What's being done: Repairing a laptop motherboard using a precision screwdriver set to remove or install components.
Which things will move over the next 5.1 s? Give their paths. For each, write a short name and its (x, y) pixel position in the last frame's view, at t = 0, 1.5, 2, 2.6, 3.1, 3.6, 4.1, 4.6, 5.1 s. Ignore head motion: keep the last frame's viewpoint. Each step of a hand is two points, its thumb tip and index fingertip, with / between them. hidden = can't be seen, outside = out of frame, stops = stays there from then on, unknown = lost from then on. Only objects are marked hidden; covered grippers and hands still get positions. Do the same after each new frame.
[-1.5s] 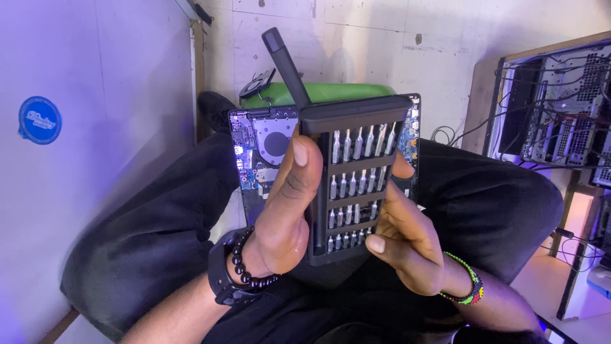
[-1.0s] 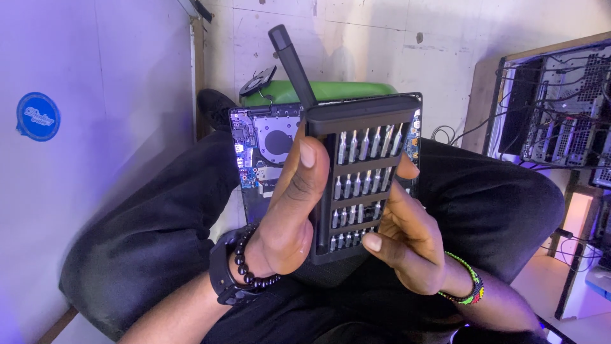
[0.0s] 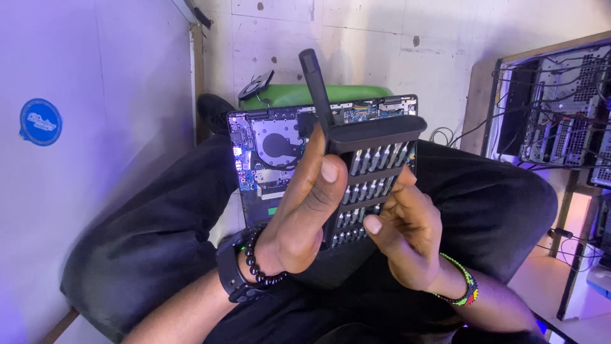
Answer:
black screwdriver bit tray: (365, 186) (359, 188) (370, 203) (373, 202) (379, 200) (372, 192) (374, 190) (368, 203) (379, 212)
black precision screwdriver handle: (318, 92) (328, 97) (343, 112) (348, 113) (362, 120) (356, 124) (357, 121) (345, 115) (368, 135)
left hand: (331, 163)/(373, 117) (336, 157)/(367, 136) (349, 173)/(382, 138) (360, 179)/(380, 128) (379, 191)/(399, 127) (371, 185)/(380, 108) (369, 177)/(383, 105) (348, 179)/(373, 128) (378, 212)/(398, 167)
right hand: (370, 218)/(369, 207) (371, 192)/(378, 196) (372, 200)/(374, 209) (383, 196)/(368, 199) (368, 199)/(361, 185) (353, 199)/(358, 173) (358, 194)/(359, 172) (396, 203)/(394, 222) (403, 203)/(411, 230)

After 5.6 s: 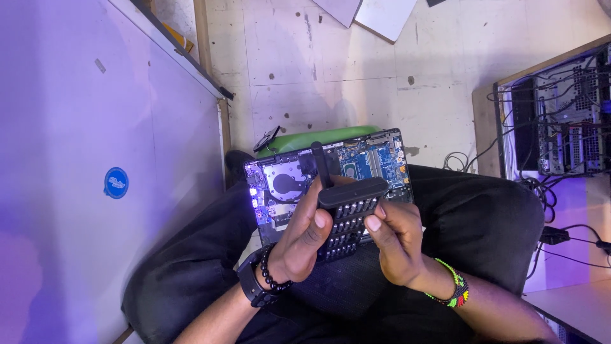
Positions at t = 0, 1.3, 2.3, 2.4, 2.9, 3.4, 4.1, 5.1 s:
black screwdriver bit tray: (347, 224) (350, 224) (354, 219) (354, 220) (355, 223) (356, 228) (347, 223) (314, 191)
black precision screwdriver handle: (323, 167) (325, 154) (330, 159) (329, 158) (332, 157) (334, 157) (323, 151) (269, 132)
left hand: (320, 216)/(358, 188) (324, 191)/(363, 175) (331, 195)/(354, 159) (330, 194)/(356, 160) (333, 191)/(359, 160) (331, 192)/(362, 173) (320, 172)/(360, 176) (278, 170)/(330, 162)
right hand: (371, 217)/(387, 237) (384, 203)/(373, 161) (375, 199)/(369, 171) (376, 199)/(370, 172) (374, 197)/(373, 179) (375, 192)/(375, 183) (371, 188)/(365, 175) (342, 233)/(351, 243)

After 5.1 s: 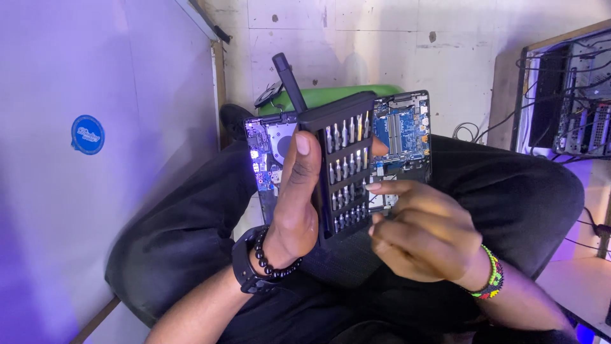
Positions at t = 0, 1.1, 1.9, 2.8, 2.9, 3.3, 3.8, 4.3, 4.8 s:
black screwdriver bit tray: (344, 169) (340, 161) (353, 160) (369, 166) (372, 168) (374, 172) (377, 194) (376, 186) (373, 186)
black precision screwdriver handle: (290, 86) (288, 85) (306, 81) (325, 83) (329, 85) (332, 85) (372, 132) (366, 150) (371, 159)
small silver screwdriver bit: hidden hidden hidden hidden hidden hidden (413, 169) (451, 130) (433, 119)
left hand: (301, 139)/(364, 132) (298, 136)/(358, 129) (316, 115)/(364, 132) (324, 110)/(377, 144) (327, 112)/(376, 142) (332, 112)/(373, 143) (392, 163)/(372, 173) (366, 173)/(349, 166) (369, 170)/(349, 166)
right hand: (371, 221)/(380, 232) (380, 192)/(364, 177) (367, 186)/(361, 175) (378, 171)/(366, 180) (370, 168)/(364, 180) (366, 172)/(369, 181) (413, 162)/(424, 160) (443, 137)/(460, 129) (434, 123)/(427, 110)

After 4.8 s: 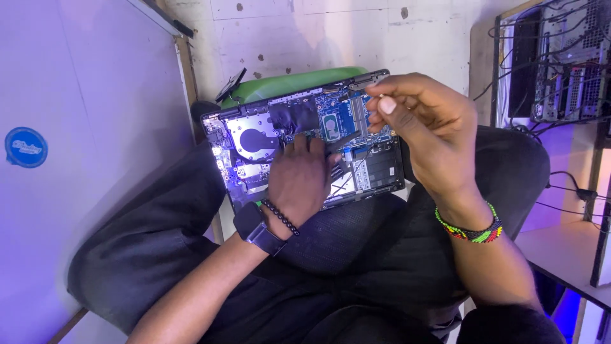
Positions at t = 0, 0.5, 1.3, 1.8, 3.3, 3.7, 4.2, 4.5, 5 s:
black screwdriver bit tray: (336, 172) (317, 177) (317, 177) (317, 177) (317, 177) (317, 177) (325, 172) (316, 179) (317, 178)
black precision screwdriver handle: (339, 144) (325, 146) (343, 123) (341, 125) (329, 138) (336, 145) (404, 75) (403, 75) (430, 70)
small silver screwdriver bit: (381, 97) (333, 121) (208, 90) hidden hidden (316, 131) (346, 45) hidden hidden
left hand: (338, 156)/(319, 153) (337, 150)/(330, 141) (239, 91)/(251, 97) (329, 140)/(342, 120) (305, 147)/(320, 122) (322, 141)/(338, 136) (306, 172)/(324, 169) (302, 198)/(300, 192) (306, 200)/(308, 195)
right hand: (382, 102)/(374, 89) (334, 124)/(333, 118) (354, 101)/(359, 98) (350, 106)/(369, 95) (345, 137)/(335, 141) (332, 156)/(330, 116) (422, 77)/(420, 73) (419, 76)/(422, 74) (448, 69)/(439, 70)

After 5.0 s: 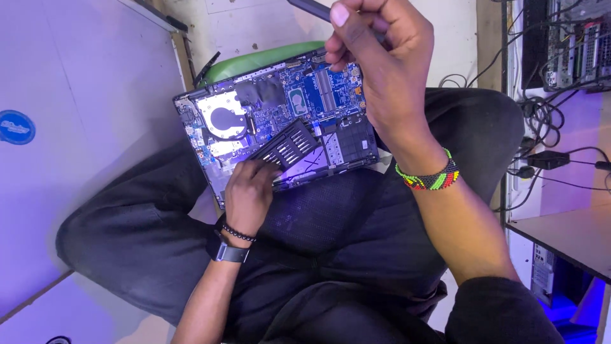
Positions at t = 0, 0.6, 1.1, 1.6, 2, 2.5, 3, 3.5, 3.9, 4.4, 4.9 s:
black precision screwdriver handle: (325, 13) (318, 16) (318, 14) (311, 15) (343, 15) (349, 47) (369, 38) (360, 44) (358, 40) (362, 52) (363, 49)
small silver screwdriver bit: hidden hidden hidden outside (280, 31) (317, 59) (339, 58) (331, 63) (331, 59) hidden hidden
left hand: (274, 173)/(276, 168) (267, 178)/(278, 164) (278, 173)/(273, 174) (267, 171)/(255, 158) (269, 171)/(262, 157) (274, 165)/(260, 153) (261, 153)/(255, 143) (263, 143)/(260, 135) (265, 144)/(262, 136) (266, 145)/(264, 137) (300, 120)/(300, 107)
right hand: (338, 10)/(338, 14) (329, 10)/(329, 16) (330, 10)/(331, 15) (328, 12)/(330, 18) (341, 19)/(348, 5) (342, 49)/(341, 46) (361, 38)/(365, 34) (353, 40)/(356, 41) (351, 36)/(353, 39) (353, 49)/(350, 52) (363, 61)/(359, 64)

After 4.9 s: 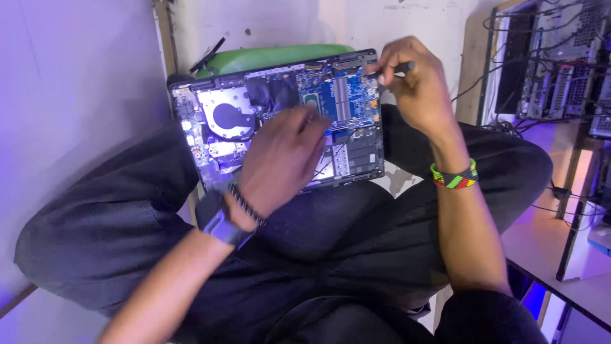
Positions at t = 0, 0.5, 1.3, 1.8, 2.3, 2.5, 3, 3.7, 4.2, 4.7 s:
black precision screwdriver handle: (393, 70) (399, 79) (398, 83) (398, 85) (398, 78) (397, 75) (397, 67) (395, 61) (394, 57) (396, 70)
left hand: (327, 139)/(328, 124) (378, 80)/(398, 63) (392, 76)/(400, 70) (408, 75)/(389, 68) (397, 71)/(399, 62) (385, 74)/(409, 73) (425, 68)/(388, 65) (425, 79)/(382, 66) (409, 60)/(400, 45) (400, 69)/(396, 72)
right hand: (389, 81)/(389, 86) (395, 79)/(388, 62) (394, 79)/(396, 97) (388, 84)/(382, 65) (394, 84)/(391, 93) (396, 86)/(392, 90) (393, 75)/(391, 85) (390, 81)/(388, 72) (392, 77)/(384, 67) (390, 83)/(389, 76)

